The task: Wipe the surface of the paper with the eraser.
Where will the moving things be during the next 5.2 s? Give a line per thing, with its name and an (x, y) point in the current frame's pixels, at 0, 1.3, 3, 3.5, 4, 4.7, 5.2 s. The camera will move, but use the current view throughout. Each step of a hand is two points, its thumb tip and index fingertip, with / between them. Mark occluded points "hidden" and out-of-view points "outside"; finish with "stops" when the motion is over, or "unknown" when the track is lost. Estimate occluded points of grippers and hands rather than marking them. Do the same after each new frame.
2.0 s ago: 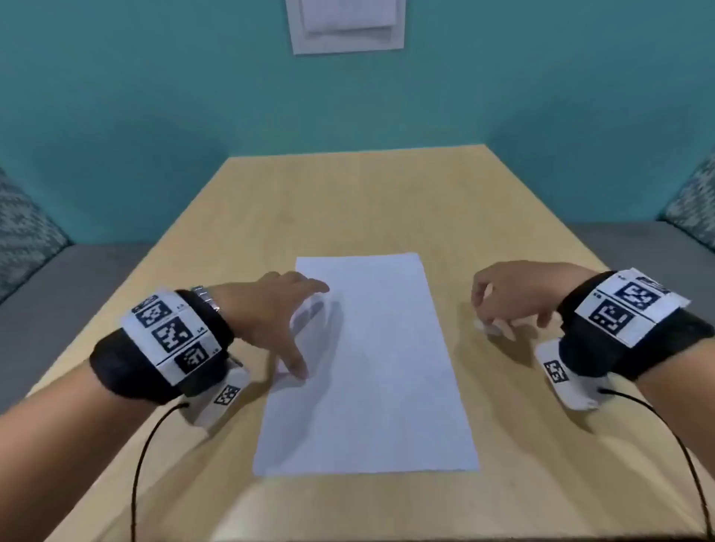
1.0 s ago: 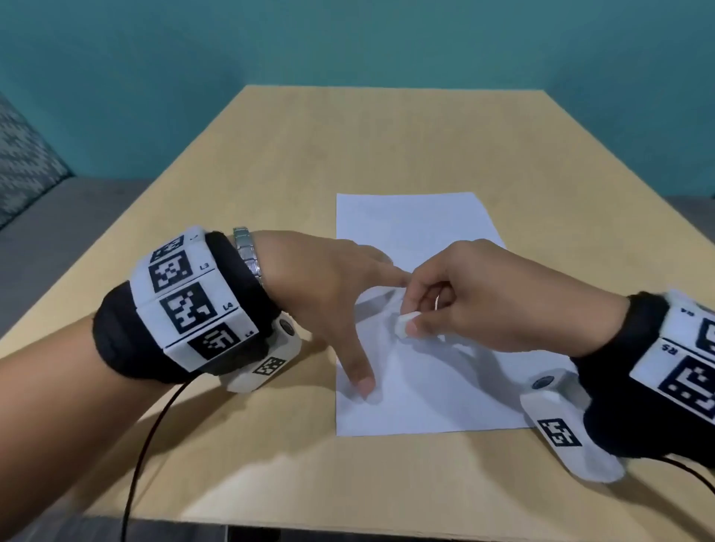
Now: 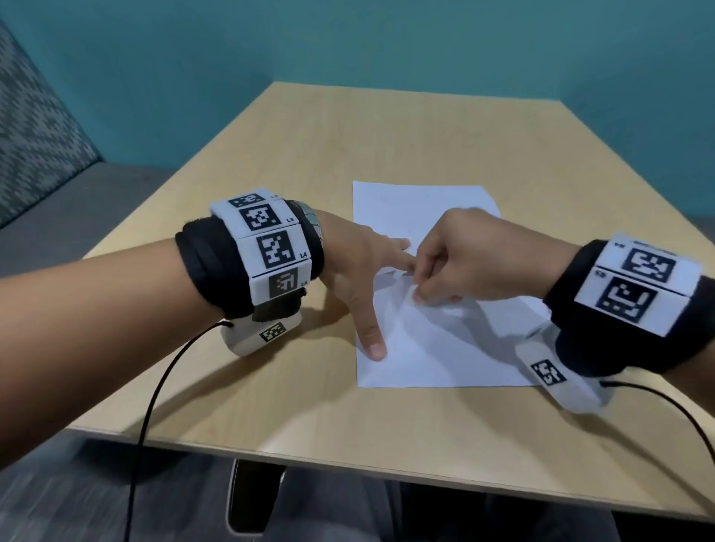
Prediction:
white sheet of paper: (438, 275) (439, 277) hidden hidden (447, 285) stops
small white eraser: (414, 294) (425, 296) (419, 315) (402, 329) (406, 332) (440, 306) (456, 300)
right hand: (418, 296)/(422, 299) (430, 300)/(429, 304) (427, 318)/(432, 319) (411, 327)/(421, 328) (415, 330)/(421, 331) (440, 308)/(449, 314) (453, 304)/(463, 306)

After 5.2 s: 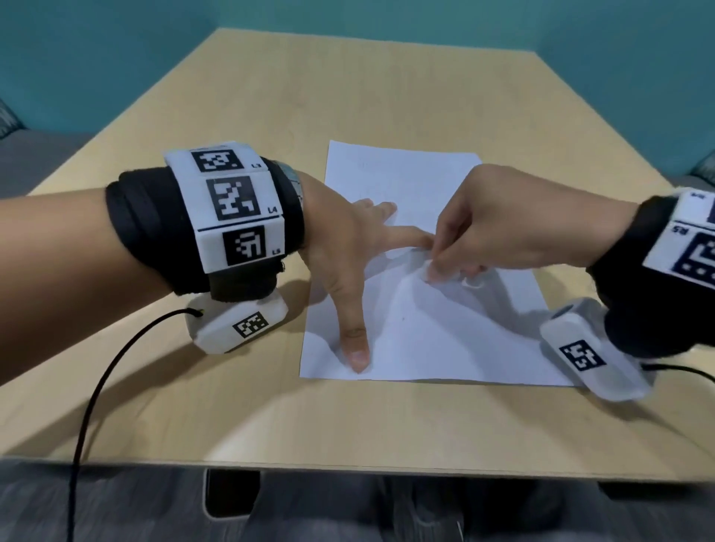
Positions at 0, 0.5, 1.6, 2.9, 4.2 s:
small white eraser: (428, 269) (409, 299) (424, 311) hidden hidden
right hand: (425, 274)/(435, 276) (413, 300)/(424, 302) (427, 309)/(440, 309) (448, 301)/(461, 301) (472, 275)/(480, 274)

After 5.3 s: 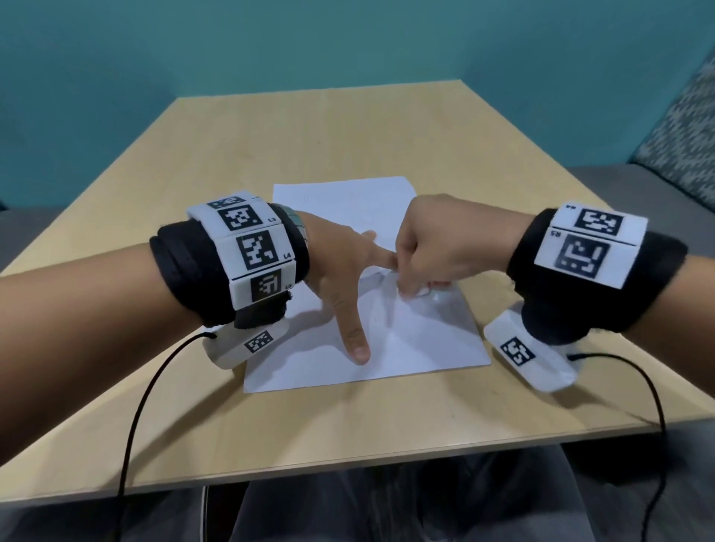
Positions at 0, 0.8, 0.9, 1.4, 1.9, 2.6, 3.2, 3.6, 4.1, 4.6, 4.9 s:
white sheet of paper: (354, 273) (353, 274) (354, 274) (355, 294) (366, 313) stops
small white eraser: hidden hidden hidden hidden (352, 278) (307, 323) (322, 289) (310, 328) (315, 302) hidden hidden
left hand: (366, 370)/(413, 275) (369, 367)/(418, 281) (369, 366)/(419, 279) (369, 363)/(397, 227) (293, 368)/(319, 269) (306, 379)/(345, 292) (302, 383)/(349, 282) (308, 380)/(344, 296) (304, 379)/(351, 287) (305, 378)/(350, 288) (304, 380)/(348, 293)
right hand: (404, 293)/(413, 291) (397, 315)/(408, 307) (399, 317)/(411, 309) (414, 291)/(424, 289) (346, 283)/(356, 279) (313, 320)/(323, 316) (324, 294)/(335, 292) (314, 324)/(324, 320) (319, 308)/(327, 306) (319, 302)/(329, 298) (320, 312)/(328, 306)

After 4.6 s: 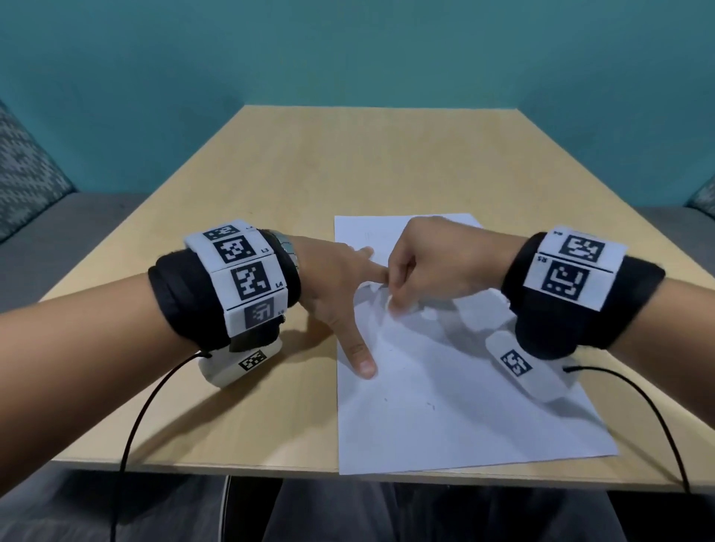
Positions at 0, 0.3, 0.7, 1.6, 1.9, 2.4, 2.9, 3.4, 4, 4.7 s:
white sheet of paper: (433, 329) (433, 329) (433, 328) (433, 328) (432, 329) (432, 328) (432, 328) (429, 331) (418, 337) (411, 337)
small white eraser: hidden hidden hidden hidden hidden hidden hidden (426, 304) (432, 297) (404, 325)
left hand: (380, 385)/(417, 303) (379, 387)/(415, 307) (378, 382)/(415, 294) (377, 379)/(415, 287) (375, 380)/(412, 288) (375, 379)/(416, 283) (376, 379)/(417, 280) (370, 384)/(416, 274) (431, 373)/(439, 266) unknown
right hand: (388, 313)/(398, 310) (389, 323)/(397, 318) (395, 316)/(405, 311) (398, 330)/(408, 323) (399, 341)/(410, 331) (408, 331)/(417, 323) (412, 319)/(417, 310) (423, 309)/(431, 304) (431, 299)/(441, 296) (418, 324)/(422, 324)

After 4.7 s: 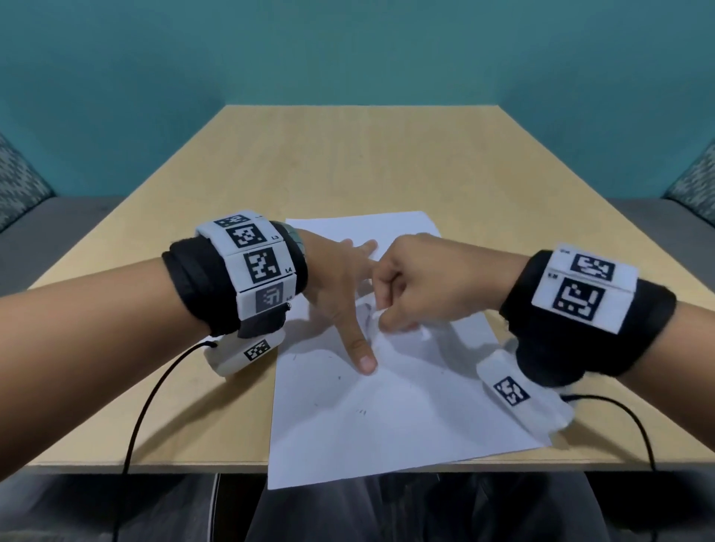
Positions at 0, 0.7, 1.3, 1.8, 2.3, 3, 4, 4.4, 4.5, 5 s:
small white eraser: (379, 318) (387, 295) (378, 337) (387, 328) (394, 313) hidden hidden hidden hidden hidden
right hand: (393, 317)/(397, 316) (391, 301)/(397, 301) (386, 335)/(395, 331) (391, 327)/(399, 324) (395, 319)/(403, 315) (400, 315)/(412, 313) (403, 327)/(410, 323) (416, 306)/(427, 302) (411, 319)/(422, 314) (422, 313)/(434, 308)

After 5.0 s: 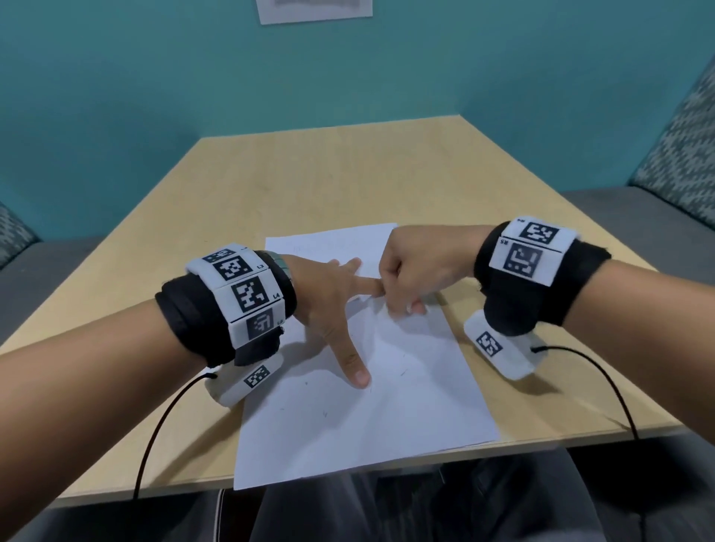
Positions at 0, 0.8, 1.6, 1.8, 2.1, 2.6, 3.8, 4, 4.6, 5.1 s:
white sheet of paper: (350, 338) (350, 338) (349, 338) (349, 338) (350, 338) (368, 359) (379, 360) stops
small white eraser: hidden hidden hidden hidden hidden (369, 281) (307, 324) (305, 329) (313, 332) (328, 305)
left hand: (360, 388)/(396, 287) (364, 385)/(400, 286) (364, 387)/(400, 288) (364, 387)/(401, 289) (360, 386)/(395, 276) (291, 366)/(315, 270) (299, 382)/(340, 298) (298, 381)/(340, 300) unknown
right hand: (388, 318)/(398, 312) (396, 323)/(406, 315) (394, 329)/(404, 320) (392, 315)/(405, 308) (388, 315)/(400, 311) (362, 285)/(374, 282) (309, 324)/(322, 323) (310, 328)/(321, 326) (316, 335)/(327, 332) (332, 309)/(341, 307)

